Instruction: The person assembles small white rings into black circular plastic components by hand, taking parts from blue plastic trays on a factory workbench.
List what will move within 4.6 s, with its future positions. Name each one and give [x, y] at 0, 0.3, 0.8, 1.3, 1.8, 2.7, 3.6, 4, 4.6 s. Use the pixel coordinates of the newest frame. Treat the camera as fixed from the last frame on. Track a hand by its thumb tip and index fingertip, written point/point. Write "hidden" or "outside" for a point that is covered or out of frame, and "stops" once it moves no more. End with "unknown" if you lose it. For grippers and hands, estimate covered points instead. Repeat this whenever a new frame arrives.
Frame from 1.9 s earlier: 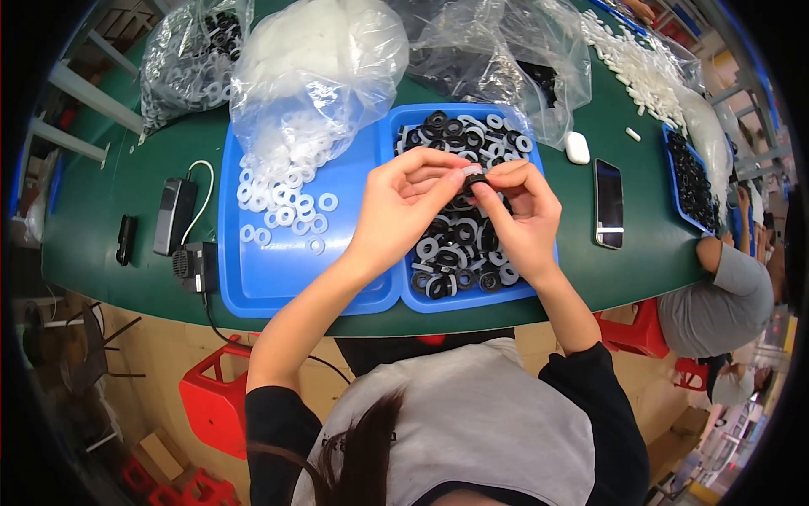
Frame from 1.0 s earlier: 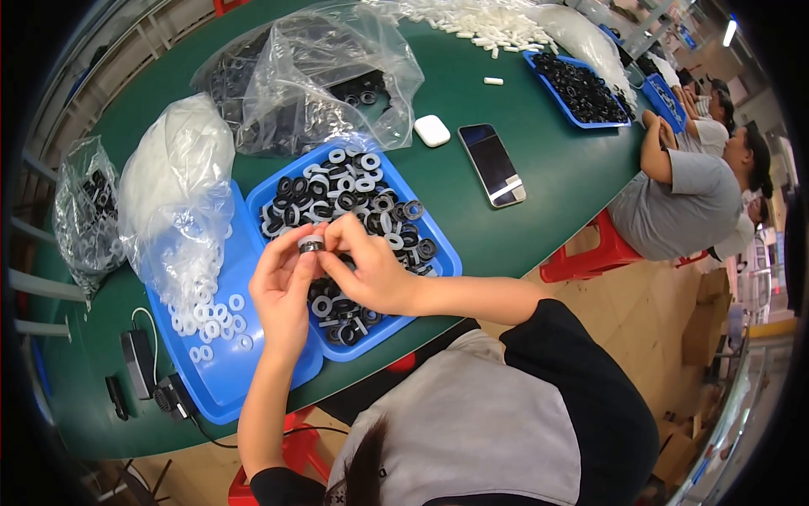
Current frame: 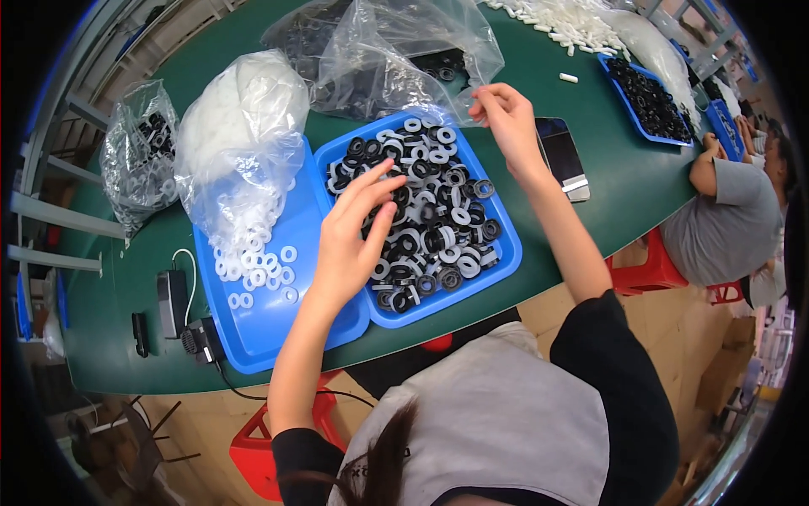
black plastic ring: hidden hidden [451, 72] [424, 121] [401, 144] [387, 180] [376, 186] [378, 196] hidden
small white ring: hidden hidden hidden hidden [347, 177] [370, 182] [372, 182] [373, 187] hidden
left hand: [391, 207]/[401, 183] [289, 215]/[288, 202] [295, 207]/[282, 186] [289, 189]/[285, 183] [348, 184]/[349, 160] [370, 190]/[359, 143] [381, 197]/[379, 166] [384, 201]/[380, 168] [372, 185]/[372, 173]
right hand: [482, 88]/[475, 96] [451, 69]/[451, 62] [447, 77]/[446, 64] [447, 113]/[420, 109] [415, 151]/[405, 139] [399, 195]/[386, 168] [398, 199]/[384, 178] [400, 210]/[386, 189] [443, 65]/[436, 57]

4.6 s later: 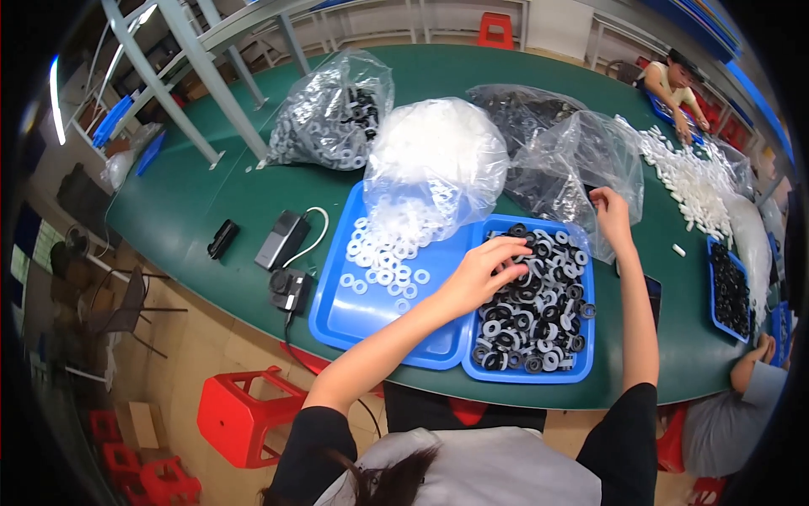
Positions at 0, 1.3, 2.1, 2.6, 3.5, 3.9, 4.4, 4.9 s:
black plastic ring: hidden [616, 180] [516, 235] [508, 240] [505, 239] [507, 234] [505, 237] [489, 239]
small white ring: hidden [483, 234] [499, 226] [491, 235] [500, 229] [501, 230] [504, 231] [488, 233]
left hand: [522, 266]/[526, 257] [480, 234]/[484, 223] [492, 234]/[495, 211] [496, 237]/[497, 212] [493, 231]/[497, 218] [506, 247]/[503, 223] [503, 246]/[500, 227] [477, 242]/[478, 226]
right hand: [599, 199]/[596, 189] [619, 185]/[616, 174] [520, 239]/[518, 223] [513, 248]/[513, 231] [512, 242]/[509, 226] [514, 238]/[517, 234] [511, 245]/[518, 244] [501, 249]/[510, 237]

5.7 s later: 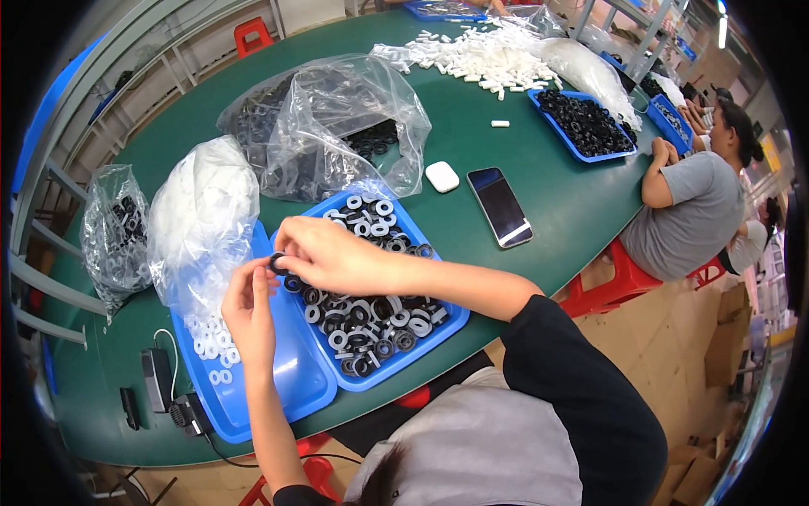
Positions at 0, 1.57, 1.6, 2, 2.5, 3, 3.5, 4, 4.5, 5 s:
black plastic ring: hidden hidden hidden [365, 113] [333, 232] [337, 256] [330, 264] [325, 266] stops
small white ring: hidden [266, 291] [269, 291] [279, 272] [308, 257] [316, 256] [323, 262] [321, 262] [317, 264] [316, 268]
left hand: [263, 269]/[266, 263] [261, 294]/[258, 289] [265, 293]/[264, 287] [270, 270]/[275, 259] [298, 264]/[300, 243] [306, 264]/[309, 244] [323, 277]/[320, 255] [322, 279]/[316, 258] [321, 281]/[314, 259] [320, 284]/[308, 263]
right hand: [283, 263]/[287, 248] [369, 172]/[371, 167] [370, 170]/[372, 166] [374, 105]/[374, 98] [343, 223]/[327, 213] [340, 254]/[339, 248] [329, 269]/[342, 259] [329, 268]/[338, 258] [328, 272]/[342, 266] [325, 274]/[337, 267]

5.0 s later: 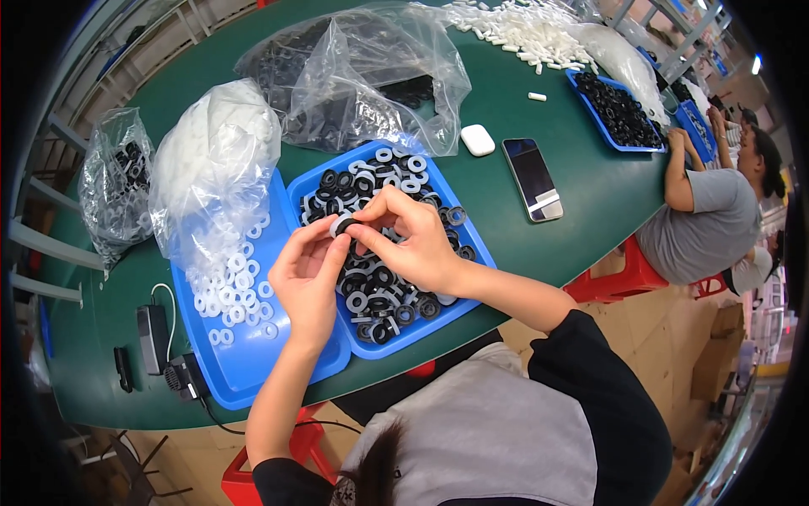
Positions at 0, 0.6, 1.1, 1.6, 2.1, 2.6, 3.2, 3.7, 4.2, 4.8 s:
small white ring: [340, 223] [343, 222] [348, 223] [350, 218] [351, 213] [358, 221] hidden hidden hidden hidden
black plastic ring: hidden hidden hidden hidden hidden hidden hidden hidden [411, 99] [377, 193]
small white ring: hidden hidden hidden hidden hidden hidden hidden hidden [301, 225] [343, 213]
left hand: [343, 241]/[331, 216] [348, 242]/[338, 215] [348, 243]/[341, 217] [347, 235]/[342, 215] [347, 237]/[338, 207] [350, 242]/[348, 213] [295, 234]/[284, 222] [259, 258]/[247, 235] [304, 235]/[298, 217] [329, 221]/[334, 197]
right hand: [352, 230]/[364, 222] [356, 231]/[369, 224] [358, 233]/[367, 220] [358, 235]/[357, 219] [362, 234]/[359, 213] [365, 237]/[362, 215] [382, 188]/[387, 176] [419, 105]/[411, 101] [426, 93]/[412, 83] [390, 189]/[367, 176]

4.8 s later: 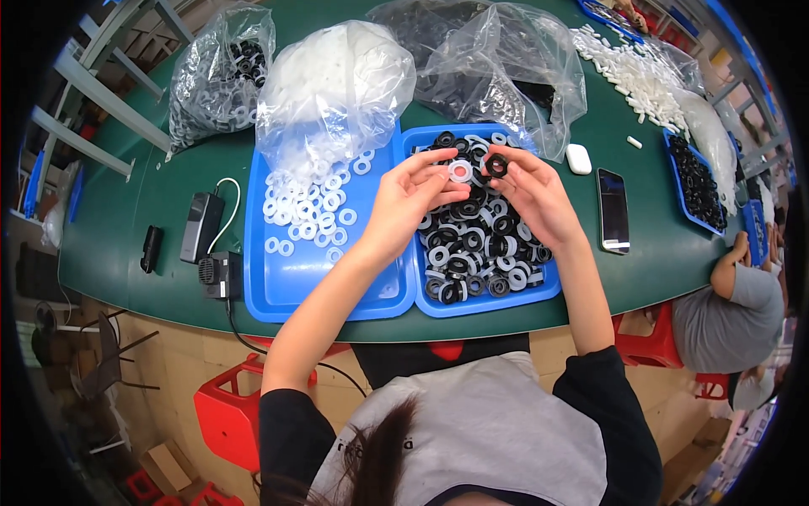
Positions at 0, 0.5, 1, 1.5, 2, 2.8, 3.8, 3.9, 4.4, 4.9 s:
black plastic ring: [497, 166] [481, 188] [464, 192] [461, 192] [466, 185] hidden hidden hidden hidden hidden
small white ring: [460, 171] [471, 184] [460, 189] [458, 188] hidden hidden hidden hidden hidden hidden
black plastic ring: hidden hidden hidden hidden hidden hidden hidden hidden [538, 122] [480, 175]
small white ring: hidden hidden hidden hidden hidden hidden [414, 179] [419, 176] [419, 164] [458, 178]
left hand: [447, 172]/[455, 154] [459, 183]/[468, 177] [462, 200]/[461, 180] [459, 196]/[458, 182] [461, 193]/[463, 176] [342, 188]/[335, 188] [409, 176]/[413, 165] [413, 170]/[419, 161] [428, 167]/[425, 147] [450, 178]/[456, 163]
right hand: [511, 166]/[492, 148] [477, 204]/[483, 175] [469, 210]/[475, 188] [467, 210]/[473, 187] [470, 205]/[475, 177] [554, 108]/[549, 103] [528, 105]/[531, 100] [529, 106]/[533, 101] [548, 133]/[532, 125] [485, 195]/[479, 160]

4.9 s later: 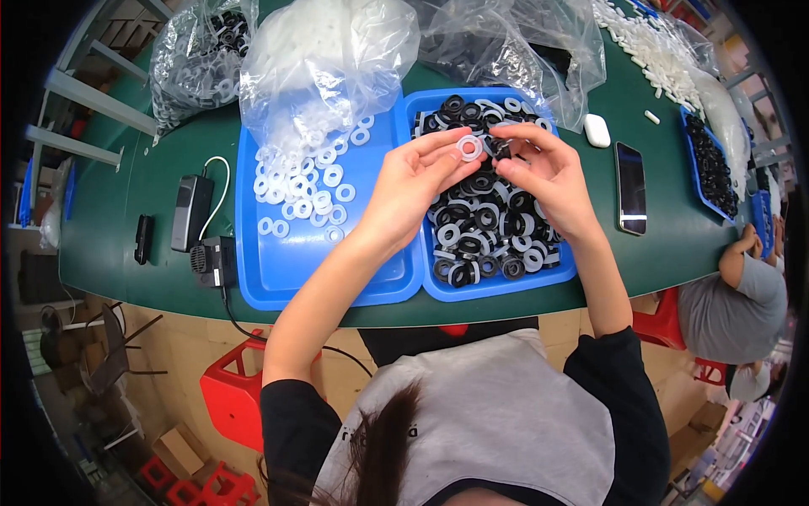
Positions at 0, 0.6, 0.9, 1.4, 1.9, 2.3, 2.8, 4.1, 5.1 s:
black plastic ring: [496, 147] [493, 170] [495, 183] [494, 180] hidden hidden hidden hidden hidden
small white ring: [469, 148] [486, 165] [493, 174] [491, 173] hidden hidden hidden hidden hidden
black plastic ring: hidden hidden hidden hidden hidden hidden [568, 60] [500, 154] [493, 170]
left hand: [461, 149]/[467, 132] [494, 181]/[485, 154] [498, 189]/[488, 165] [496, 186]/[487, 167] [357, 144]/[356, 137] [338, 157]/[335, 145] [361, 138]/[355, 125] [477, 159]/[488, 144] [489, 180]/[491, 151]
right hand: [501, 169]/[495, 130] [485, 182]/[508, 166] [483, 187]/[516, 184] [482, 187]/[513, 180] [560, 94]/[558, 88] [538, 71]/[537, 64] [570, 61]/[572, 50] [509, 169]/[507, 153] [498, 185]/[500, 155]

